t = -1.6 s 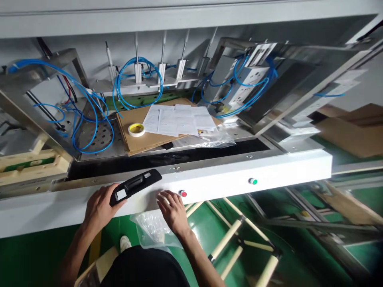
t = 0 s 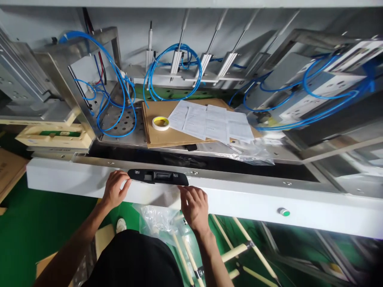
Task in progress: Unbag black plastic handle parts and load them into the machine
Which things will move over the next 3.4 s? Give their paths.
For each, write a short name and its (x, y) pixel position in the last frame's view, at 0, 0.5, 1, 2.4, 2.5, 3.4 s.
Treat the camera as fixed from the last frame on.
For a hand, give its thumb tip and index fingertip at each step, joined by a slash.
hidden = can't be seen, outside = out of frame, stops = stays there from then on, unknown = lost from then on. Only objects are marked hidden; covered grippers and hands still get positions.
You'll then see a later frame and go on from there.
left hand: (129, 179)/(130, 181) (128, 173)/(127, 176) (129, 171)/(128, 171) (145, 180)/(150, 169) (145, 179)/(150, 169) (146, 185)/(150, 175)
right hand: (181, 191)/(176, 183) (183, 182)/(180, 178) (187, 176)/(187, 168) (158, 183)/(154, 175) (158, 183)/(154, 174) (156, 171)/(160, 170)

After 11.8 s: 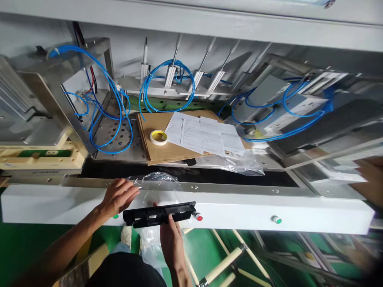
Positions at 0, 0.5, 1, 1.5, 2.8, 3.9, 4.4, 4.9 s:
black plastic handle: (159, 214) (171, 210) (178, 218) (118, 237) (39, 142) (35, 153) stops
small clear plastic bag: (157, 188) (164, 179) (152, 185) stops
left hand: (137, 189)/(137, 187) (140, 176)/(145, 173) (137, 205)/(149, 208) (93, 253)/(104, 235) (37, 192)/(45, 184) (113, 237)/(114, 224) (118, 232)/(113, 220) (123, 232)/(116, 221)
right hand: (169, 212)/(161, 208) (181, 208)/(173, 207) (174, 217)/(170, 209) (135, 239)/(122, 213) (50, 146)/(60, 138) (181, 233)/(183, 227) (242, 237)/(245, 230) (269, 226)/(272, 221)

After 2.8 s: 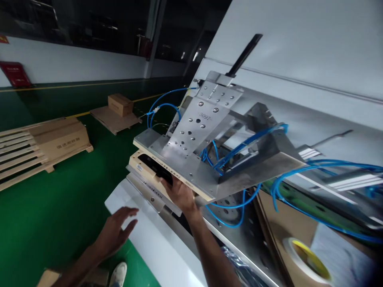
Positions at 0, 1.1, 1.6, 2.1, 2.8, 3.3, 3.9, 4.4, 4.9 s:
black plastic handle: (157, 169) (149, 175) (149, 175) (149, 175) hidden hidden hidden hidden hidden
small clear plastic bag: (238, 267) (238, 267) (238, 267) (238, 267) (238, 267) outside outside outside outside
left hand: (135, 217)/(139, 209) outside outside outside outside outside outside outside outside
right hand: (163, 179)/(170, 174) outside unknown

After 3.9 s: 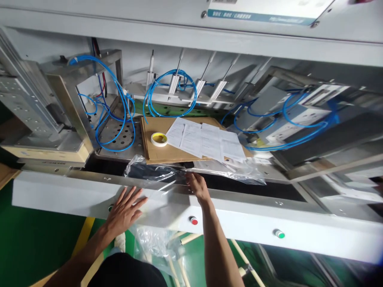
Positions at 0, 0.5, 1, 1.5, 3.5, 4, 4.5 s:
small clear plastic bag: (157, 182) (156, 184) (158, 184) (160, 189) hidden hidden hidden
left hand: (140, 207)/(148, 197) (140, 209)/(149, 196) (139, 202)/(139, 184) (132, 199)/(130, 181) outside unknown
right hand: (187, 170)/(185, 179) (201, 172)/(196, 174) (155, 203)/(162, 178) (172, 204)/(178, 182) unknown

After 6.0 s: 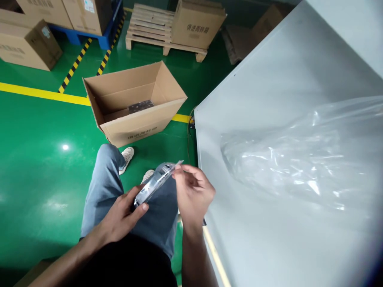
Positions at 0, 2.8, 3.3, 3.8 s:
black plastic handle in clear bag: (154, 183) (109, 148) (125, 167) (140, 186)
left hand: (146, 202)/(148, 188) (105, 162)/(115, 156) (111, 153)/(130, 165) unknown
right hand: (175, 165)/(177, 165) (139, 187)/(139, 194) (152, 192)/(154, 192) (159, 171)/(154, 177)

